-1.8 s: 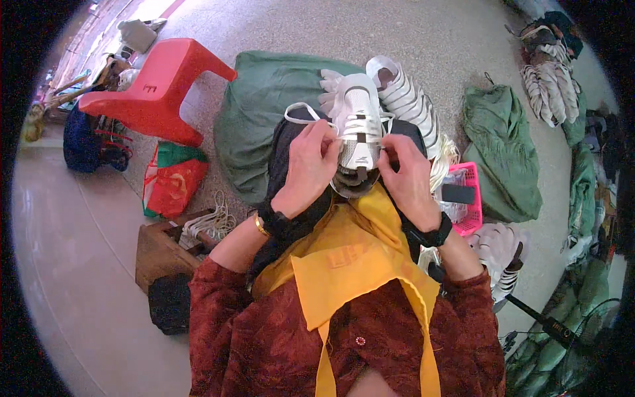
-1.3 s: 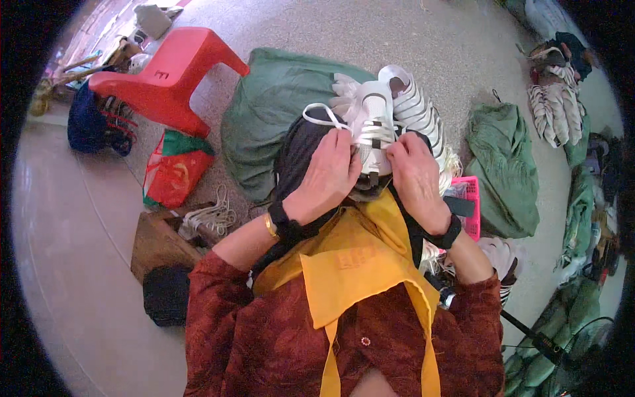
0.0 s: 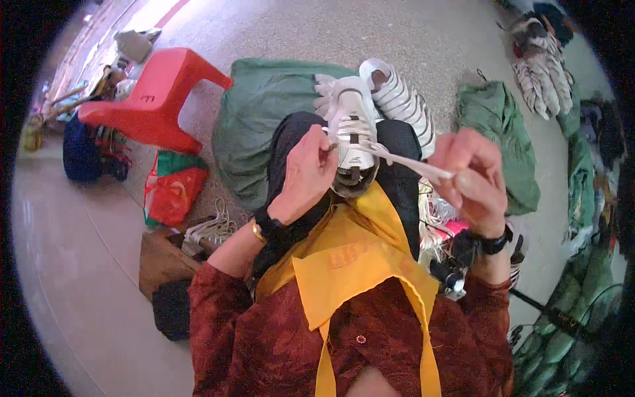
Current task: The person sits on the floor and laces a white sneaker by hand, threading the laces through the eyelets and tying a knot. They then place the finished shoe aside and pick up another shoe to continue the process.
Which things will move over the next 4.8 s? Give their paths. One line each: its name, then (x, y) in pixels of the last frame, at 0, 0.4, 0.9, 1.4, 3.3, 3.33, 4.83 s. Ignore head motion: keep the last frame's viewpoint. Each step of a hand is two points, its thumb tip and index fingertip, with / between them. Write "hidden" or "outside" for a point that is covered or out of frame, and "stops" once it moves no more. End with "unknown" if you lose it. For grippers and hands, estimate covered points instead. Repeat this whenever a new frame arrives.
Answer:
white laced sneaker upper: (353, 131) (372, 135) (378, 128) (379, 109) (351, 135) stops
white shoelace: (371, 147) (381, 134) (373, 140) (372, 154) (353, 146) stops
left hand: (335, 148)/(324, 146) (336, 148)/(328, 150) (342, 137)/(337, 135) (356, 156)/(361, 146) (324, 158)/(313, 153) (325, 160)/(313, 153) (329, 148)/(312, 140)
right hand: (464, 177)/(455, 176) (441, 131)/(432, 138) (429, 144)/(415, 149) (419, 154)/(406, 160) (412, 144)/(410, 149) (414, 148)/(412, 152) (381, 147)/(380, 144)

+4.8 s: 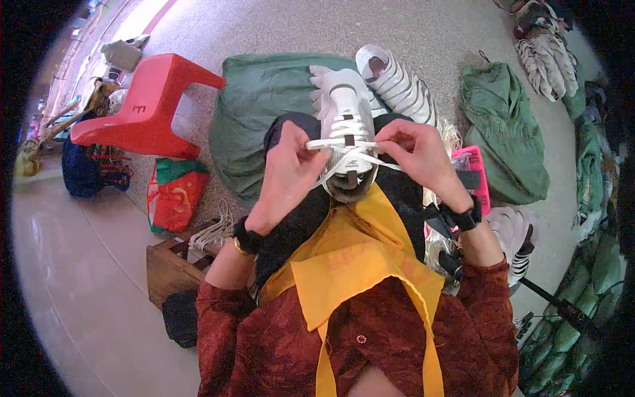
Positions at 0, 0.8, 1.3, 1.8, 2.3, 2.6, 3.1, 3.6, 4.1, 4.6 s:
left hand: (324, 151)/(305, 144) (292, 166)/(284, 169) (298, 173)/(286, 176) (294, 155)/(278, 166) (301, 159)/(289, 169) (295, 159)/(284, 171) (296, 169)/(283, 172) (298, 174)/(286, 175) (292, 176)/(285, 176) (291, 175)/(284, 175)
right hand: (380, 146)/(378, 142) (400, 131)/(393, 130) (386, 141)/(384, 133) (378, 146)/(384, 143) (384, 145)/(392, 144) (378, 145)/(386, 144) (402, 134)/(404, 130) (389, 169)/(391, 160) (395, 172)/(396, 164) (399, 171)/(401, 163)

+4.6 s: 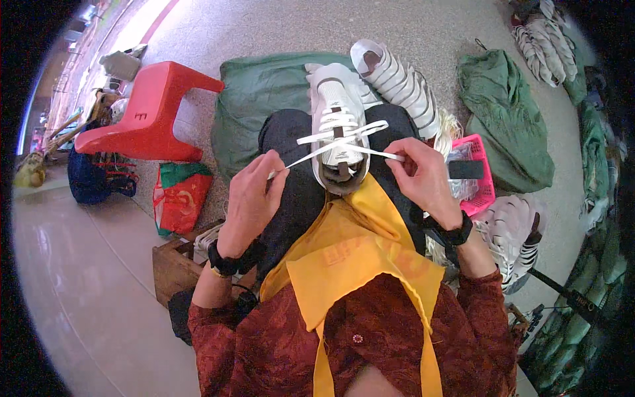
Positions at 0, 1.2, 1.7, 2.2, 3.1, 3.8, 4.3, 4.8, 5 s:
white shoelace: (339, 139) (339, 138) (338, 140) (339, 139) (344, 133) (341, 128) (339, 127) (344, 126) (346, 126)
left hand: (283, 170)/(276, 171) (259, 180)/(252, 181) (243, 195)/(239, 194) (232, 199)/(227, 197) (313, 170)/(307, 172) (309, 156)/(303, 157) (309, 150)/(304, 153) (316, 146)/(310, 149) (318, 149)/(312, 150)
right hand: (393, 161)/(394, 153) (432, 145)/(432, 139) (436, 162)/(433, 156) (441, 167)/(438, 162) (390, 144)/(386, 141) (373, 142)/(375, 142) (372, 143)/(370, 137) (379, 142)/(376, 136) (381, 143)/(378, 138)

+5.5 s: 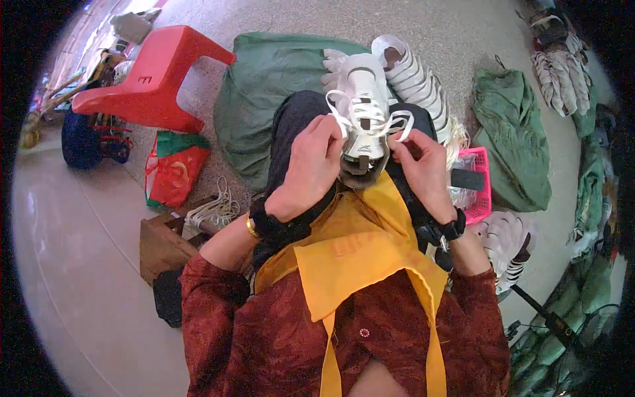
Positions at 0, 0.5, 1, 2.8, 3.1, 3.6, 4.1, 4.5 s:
white shoelace: (366, 118) (367, 118) (367, 118) (367, 122) (367, 131) stops
left hand: (339, 139)/(335, 137) (340, 147)/(335, 138) (336, 141)/(332, 135) (343, 136)/(330, 138) (337, 126)/(327, 131) (322, 133)/(317, 138) (333, 151)/(320, 154) (343, 170)/(335, 164)
right hand: (393, 143)/(392, 139) (387, 151)/(399, 139) (395, 156)/(390, 141) (397, 135)/(407, 126) (401, 150)/(415, 138) (388, 172)/(394, 161) (389, 161)/(396, 150) (390, 149)/(400, 142)

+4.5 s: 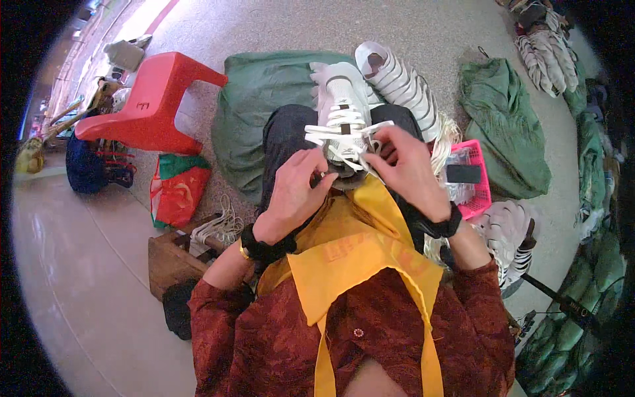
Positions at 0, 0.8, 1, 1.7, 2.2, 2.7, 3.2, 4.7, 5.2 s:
white laced sneaker upper: (343, 125) (298, 106) (309, 110) (344, 124) (306, 97) (359, 27) (352, 12) (324, 59) (319, 59)
white shoelace: (345, 137) (264, 99) (276, 101) (324, 139) (256, 68) outside (320, 15) hidden hidden
white laced sneaker upper: hidden (350, 122) (357, 126) (362, 135) (330, 101) (378, 42) (362, 21) (324, 71) (319, 71)
left hand: (331, 175)/(322, 170) (295, 151)/(274, 140) (302, 158)/(286, 145) (340, 190)/(348, 171) (273, 131)/(263, 99) (317, 69)/(309, 36) (304, 58)/(300, 53) (307, 113)/(303, 112) (287, 89)/(284, 87)
right hand: (373, 150)/(382, 142) (363, 168)/(359, 156) (365, 175)/(355, 165) (383, 141)/(380, 132) (386, 120)/(376, 113) (386, 23)/(369, 26) (359, 32)/(360, 30) (323, 76)/(339, 74) (327, 70)/(337, 50)

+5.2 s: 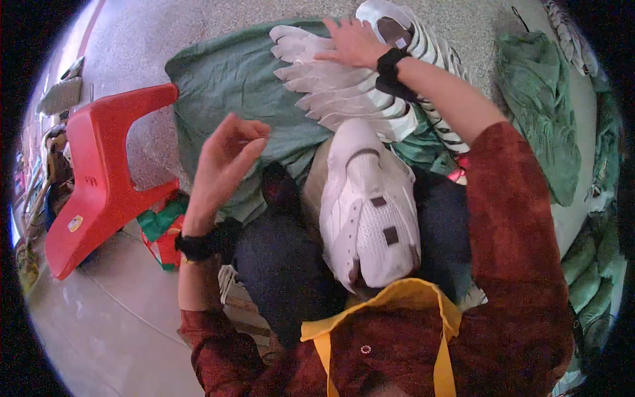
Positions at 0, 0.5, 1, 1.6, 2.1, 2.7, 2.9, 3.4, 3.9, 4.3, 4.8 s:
stack of white unlaced sneaker uppers: (370, 210) (368, 203) (360, 175) (368, 186) (365, 194) (367, 202) (363, 202) (355, 205) (354, 215) (345, 210) (336, 207)
left hand: (263, 141)/(256, 138) (334, 252)/(321, 241) (344, 217)/(324, 200) (348, 250)/(344, 243) (344, 255)/(344, 252) (368, 276)/(376, 269) (360, 269)/(366, 260) (355, 270)/(359, 261) (351, 274)/(358, 268) (343, 271)/(350, 267) (332, 273)/(341, 266)
right hand: (317, 54)/(328, 19) (407, 221)/(407, 172) (391, 238)/(393, 168) (386, 241)/(413, 200) (391, 256)/(375, 250) (407, 253)/(410, 235) (405, 257)/(409, 243) (396, 259)/(400, 249) (404, 268)/(407, 256) (466, 192)/(465, 186) (454, 181)/(459, 174)

